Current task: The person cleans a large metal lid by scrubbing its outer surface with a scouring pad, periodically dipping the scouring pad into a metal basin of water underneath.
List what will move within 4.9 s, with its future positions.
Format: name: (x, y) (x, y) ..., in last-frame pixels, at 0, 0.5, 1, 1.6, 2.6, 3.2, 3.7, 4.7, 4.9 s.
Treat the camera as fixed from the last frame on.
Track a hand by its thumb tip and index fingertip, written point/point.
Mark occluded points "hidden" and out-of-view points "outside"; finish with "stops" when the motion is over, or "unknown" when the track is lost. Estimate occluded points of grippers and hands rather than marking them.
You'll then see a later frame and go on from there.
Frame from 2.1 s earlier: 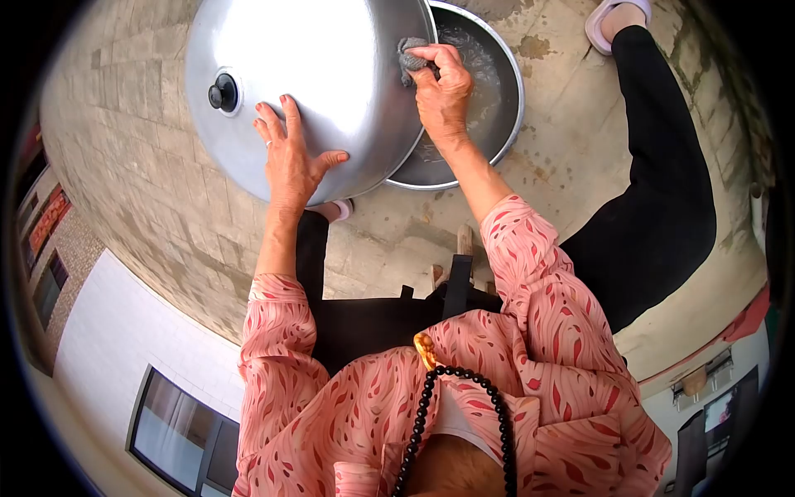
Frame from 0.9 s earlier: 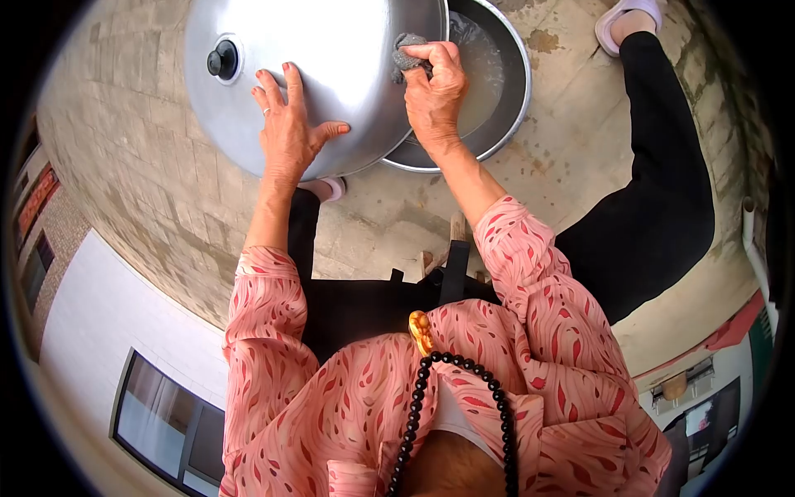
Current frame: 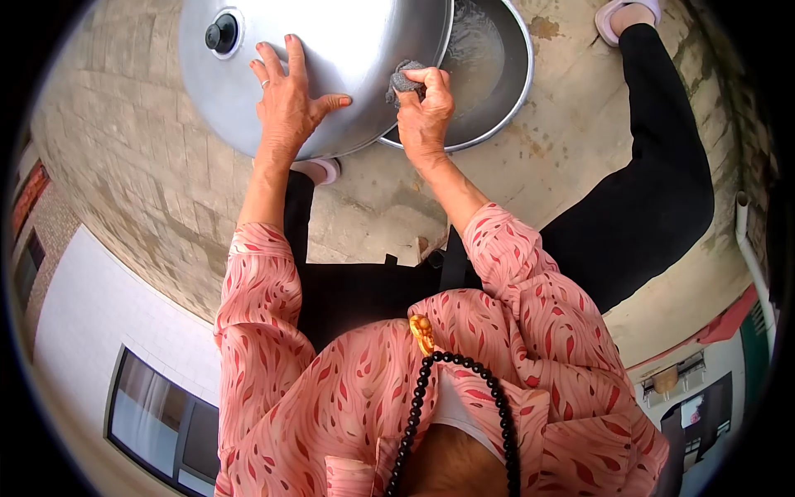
large domed metal lid with black knob: (313, 60) (313, 30) (316, 24) (313, 31) (293, 25) (264, 48) (264, 50) (258, 61) (254, 65)
gray scouring pad: (406, 80) outside (452, 18) (438, 75) (311, 6) outside outside outside outside
left hand: (350, 102)/(291, 37) (347, 106)/(290, 38) (344, 104)/(290, 36) (343, 103)/(290, 36) (343, 104)/(286, 35) (343, 102)/(274, 54) stops
right hand: (409, 82)/(410, 74) (456, 5)/outside (450, 15)/(451, 5) (445, 77)/(441, 64) outside outside outside outside outside

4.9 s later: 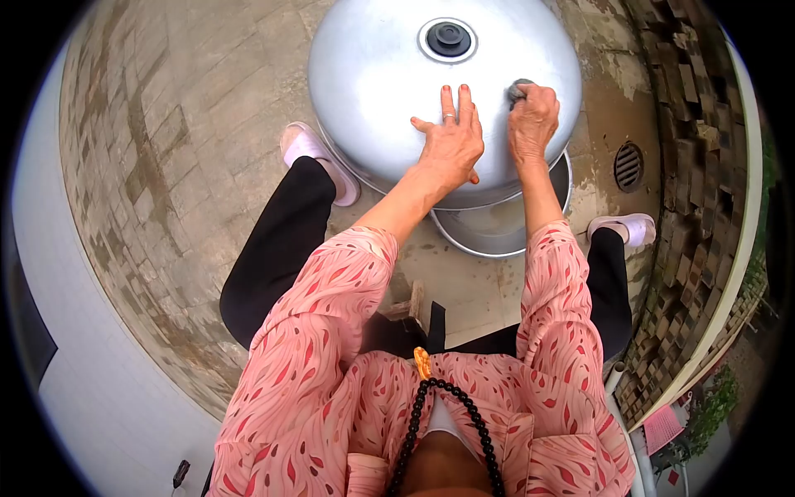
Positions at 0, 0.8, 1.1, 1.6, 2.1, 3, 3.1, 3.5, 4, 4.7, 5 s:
large domed metal lid with black knob: (445, 89) (453, 87) (447, 94) (453, 92) (461, 92) (479, 104) (482, 103) (480, 102) (484, 100) (481, 102) (474, 111)
gray scouring pad: (518, 92) (573, 94) (553, 169) (544, 171) (513, 203) (546, 177) (549, 184) (549, 176) (563, 173) (518, 194) (543, 182)
left hand: (470, 177)/(467, 107) (476, 176)/(474, 106) (451, 122)/(421, 81) (346, 107)/(334, 128) (437, 85)/(413, 44) (472, 168)/(510, 102) (475, 170)/(511, 102) (471, 167)/(508, 101) (474, 170)/(510, 100) (473, 167)/(511, 103) (481, 167)/(513, 104)
right hand: (531, 99)/(525, 90) (575, 95)/(576, 87) (556, 159)/(559, 155) (547, 164)/(550, 161) (513, 201)/(519, 197) (542, 183)/(550, 177) (544, 182)/(551, 176) (543, 177)/(552, 173) (562, 170)/(568, 165) (516, 195)/(524, 190) (536, 184)/(541, 181)

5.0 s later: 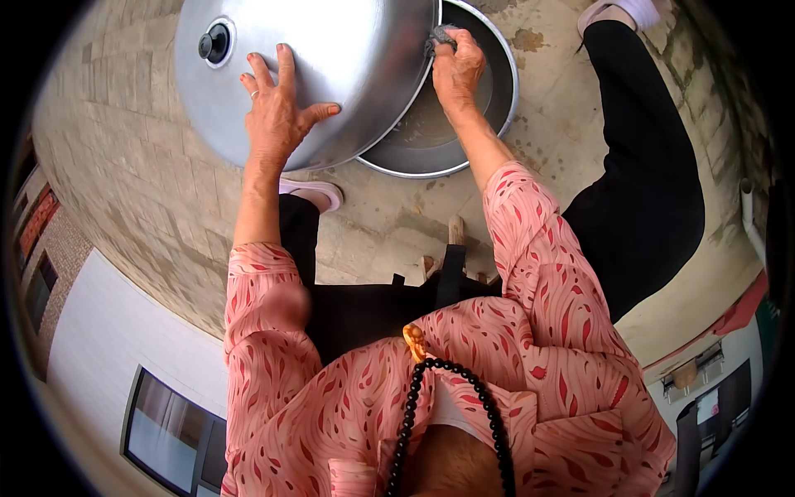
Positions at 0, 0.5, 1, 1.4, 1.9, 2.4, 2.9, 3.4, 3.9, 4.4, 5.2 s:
large domed metal lid with black knob: (307, 67) (304, 61) (298, 68) (297, 72) (299, 73) (297, 65) (278, 64) (275, 71) stops
gray scouring pad: (441, 40) (443, 10) (434, 74) (425, 36) (384, 66) outside (415, 23) (461, 67) (488, 108) (493, 107) (471, 78)
left hand: (337, 111)/(284, 47) (335, 111)/(283, 46) (327, 122)/(257, 69) (327, 128)/(261, 72) (327, 125)/(263, 69) (324, 129)/(262, 73) (331, 127)/(266, 74) (314, 161)/(270, 141) (240, 247)/(209, 238) (253, 228)/(231, 223) (280, 232)/(259, 219)
right hand: (436, 49)/(438, 41) (437, 15)/(444, 7) (424, 74)/(431, 64) (419, 43)/(412, 30) (397, 67)/(391, 56) (415, 3)/outside (415, 28)/(410, 14) (446, 62)/(443, 53) (481, 105)/(484, 81) (480, 101)/(480, 82) (468, 77)/(466, 76)

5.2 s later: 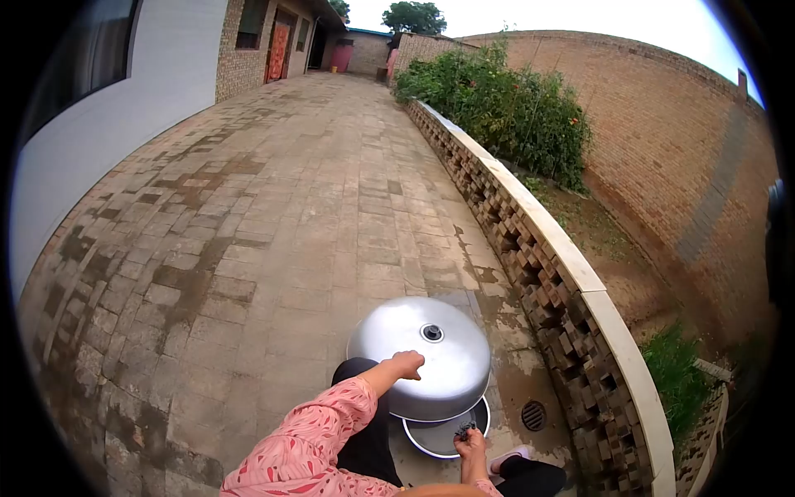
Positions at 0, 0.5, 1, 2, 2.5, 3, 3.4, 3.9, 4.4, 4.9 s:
gray scouring pad: (465, 432) (465, 438) (457, 430) (450, 340) (462, 345) (485, 392) (476, 406) (467, 410) (451, 421) (473, 404)
left hand: (417, 380)/(415, 368) (420, 384)/(431, 364) (427, 383)/(439, 352) (423, 389)/(433, 356) (422, 389)/(433, 356) (424, 389)/(435, 356) (434, 388)/(446, 358) (434, 336)/(426, 324) (435, 339)/(434, 322) (428, 392)/(451, 364)
right hand: (463, 432)/(465, 430) (472, 434)/(470, 433) (454, 427)/(459, 426) (458, 344)/(455, 337) (465, 352)/(462, 343) (484, 392)/(488, 387) (475, 401)/(478, 402) (464, 407)/(469, 408) (452, 418)/(454, 419) (473, 404)/(476, 406)

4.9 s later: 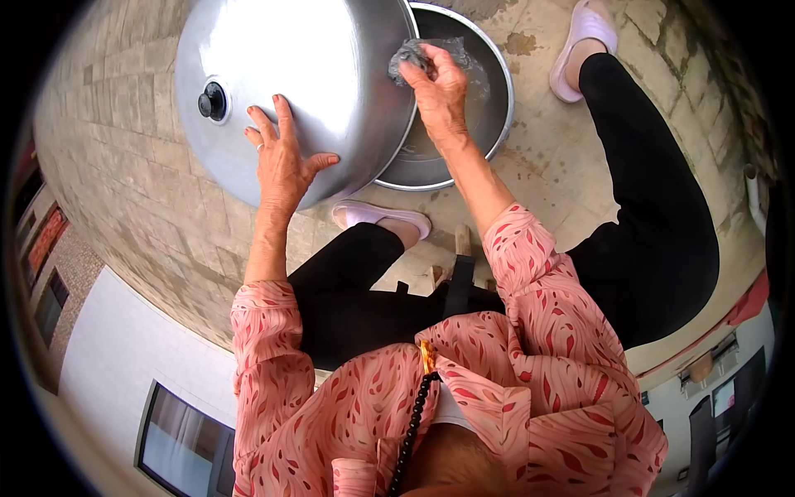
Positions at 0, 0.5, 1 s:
gray scouring pad: (410, 61) (415, 68) (386, 73)
right hand: (410, 63)/(419, 51) (402, 73)/(405, 63) (389, 79)/(392, 70)

